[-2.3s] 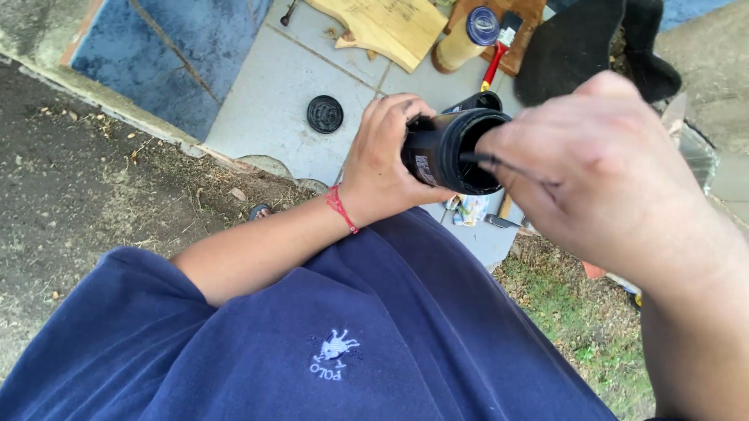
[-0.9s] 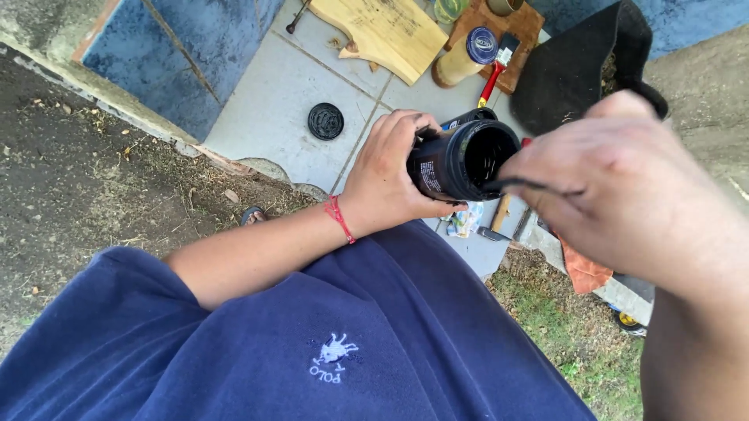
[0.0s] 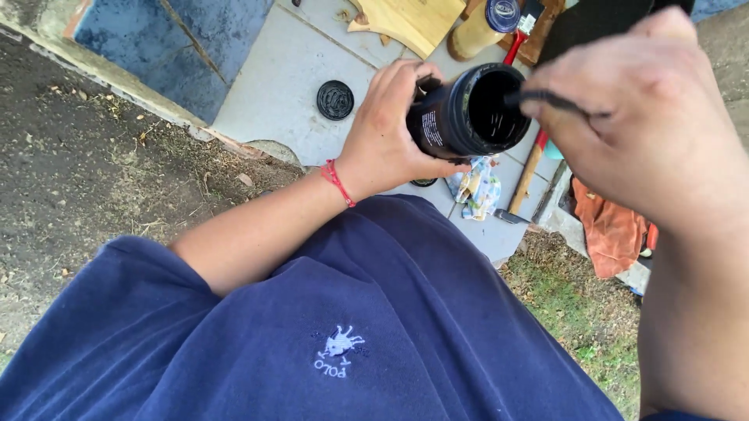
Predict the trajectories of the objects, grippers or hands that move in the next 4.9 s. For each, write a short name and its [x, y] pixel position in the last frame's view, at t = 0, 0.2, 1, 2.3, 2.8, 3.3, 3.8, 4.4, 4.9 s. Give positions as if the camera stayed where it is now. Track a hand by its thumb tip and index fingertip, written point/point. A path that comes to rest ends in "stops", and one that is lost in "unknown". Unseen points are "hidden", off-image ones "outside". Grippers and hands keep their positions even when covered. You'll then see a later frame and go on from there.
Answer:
black plastic jar with small white print: [466, 115] [468, 121] [470, 124] [387, 148] [387, 148] [388, 147] [396, 151] [403, 154] [405, 157]
long black plastic scraper with grey pad: [532, 96] [506, 102] [533, 107] [385, 167] [385, 167] [402, 158] [418, 131] [433, 139] [441, 146]
left hand: [465, 163]/[439, 85] [469, 170]/[444, 92] [470, 171]/[445, 93] [369, 159]/[355, 95] [355, 142]/[356, 90] [396, 174]/[392, 119] [398, 175]/[390, 125] [404, 179]/[393, 130] [406, 181]/[397, 130]
right hand: [529, 88]/[527, 100] [510, 108]/[509, 115] [539, 100]/[539, 117] [464, 134]/[515, 106] [472, 134]/[517, 113] [413, 155]/[412, 144] [423, 125]/[419, 107] [441, 142]/[436, 118] [457, 145]/[450, 120]

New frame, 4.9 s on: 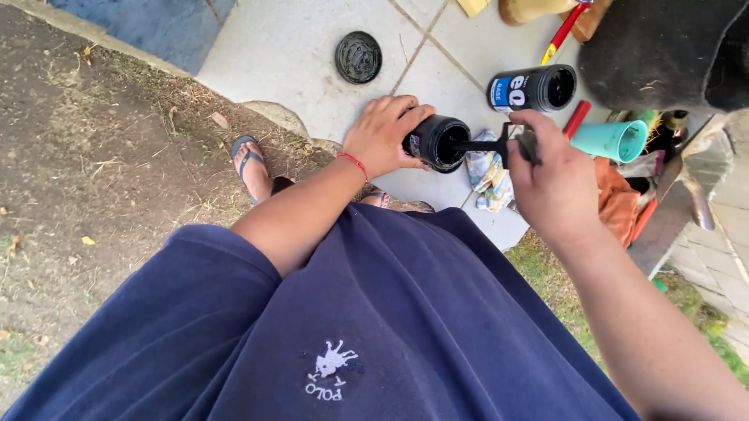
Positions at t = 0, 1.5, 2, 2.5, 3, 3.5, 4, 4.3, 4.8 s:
black plastic jar with small white print: [437, 141] [440, 134] [430, 138] [439, 152] [449, 162] [461, 159] [462, 158] [467, 160] [481, 165]
long black plastic scraper with grey pad: [491, 145] [513, 169] [470, 152] [491, 193] [513, 202] [521, 192] [531, 186] [547, 191] [541, 222]
left hand: [432, 170]/[433, 109] [429, 172]/[423, 115] [428, 164]/[441, 109] [419, 166]/[443, 127] [433, 179]/[447, 137] [442, 176]/[452, 134] [447, 174]/[452, 131] [461, 171]/[462, 136] [478, 164]/[483, 137]
right hand: [516, 151]/[516, 121] [562, 187]/[572, 176] [492, 164]/[506, 133] [527, 195]/[538, 184] [569, 191]/[573, 190] [562, 179]/[571, 170] [553, 187]/[548, 181] [562, 204]/[581, 166] [566, 241]/[567, 230]

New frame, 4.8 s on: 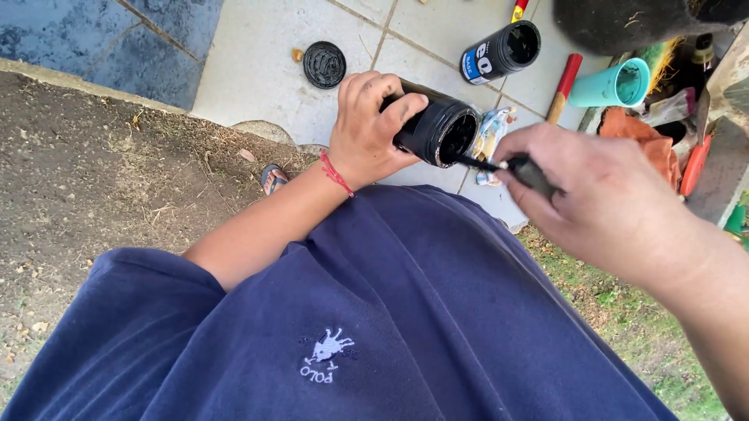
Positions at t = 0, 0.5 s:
long black plastic scraper with grey pad: [494, 167] [494, 151]

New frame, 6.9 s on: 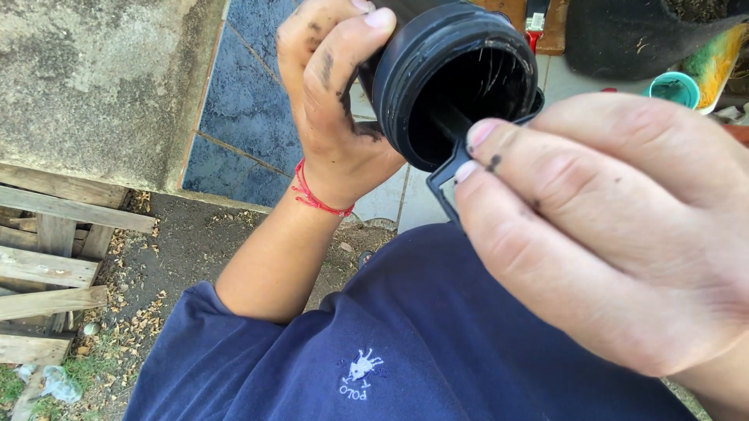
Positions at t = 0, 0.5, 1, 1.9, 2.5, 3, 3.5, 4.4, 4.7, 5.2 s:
black plastic jar with small white print: [445, 80] [449, 86] [456, 130] [463, 133] [469, 130] [486, 122] [486, 114] [436, 139] [431, 139] [430, 141]
long black plastic scraper with grey pad: hidden hidden [466, 151] [539, 127] [575, 122] [605, 107] [626, 87] [565, 82] [574, 71] [554, 87]
left hand: [414, 74]/[376, 26] [465, 115]/[412, 39] [470, 167]/[435, 92] [463, 154]/[441, 105] [467, 158]/[452, 108] [494, 146]/[472, 100] [487, 146]/[472, 96] [449, 169]/[422, 123] [444, 169]/[416, 122] [443, 170]/[417, 125]

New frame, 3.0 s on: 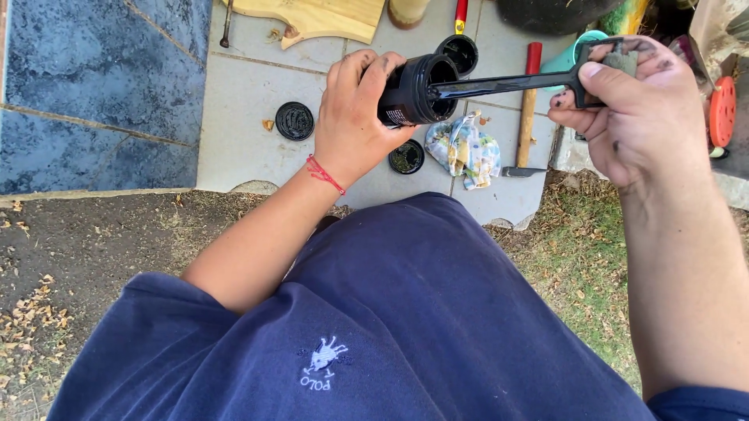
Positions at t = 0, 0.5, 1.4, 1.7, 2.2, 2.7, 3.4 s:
black plastic jar with small white print: [417, 91] [416, 79] [360, 105] [355, 104] [354, 107] [346, 109] [353, 107]
long black plastic scraper with grey pad: [538, 81] [558, 56] [498, 41] [508, 30] [485, 45] [500, 55] [517, 66]
left hand: [425, 118]/[401, 64] [418, 116]/[400, 57] [377, 140]/[343, 85] [371, 139]/[336, 83] [370, 141]/[338, 88] [364, 142]/[329, 89] [372, 140]/[339, 86]
right hand: [581, 64]/[595, 54] [605, 49]/[622, 41] [525, 26]/[522, 18] [541, 13]/[538, 5] [510, 35]/[507, 20] [519, 47]/[526, 39] [545, 66]/[551, 62]

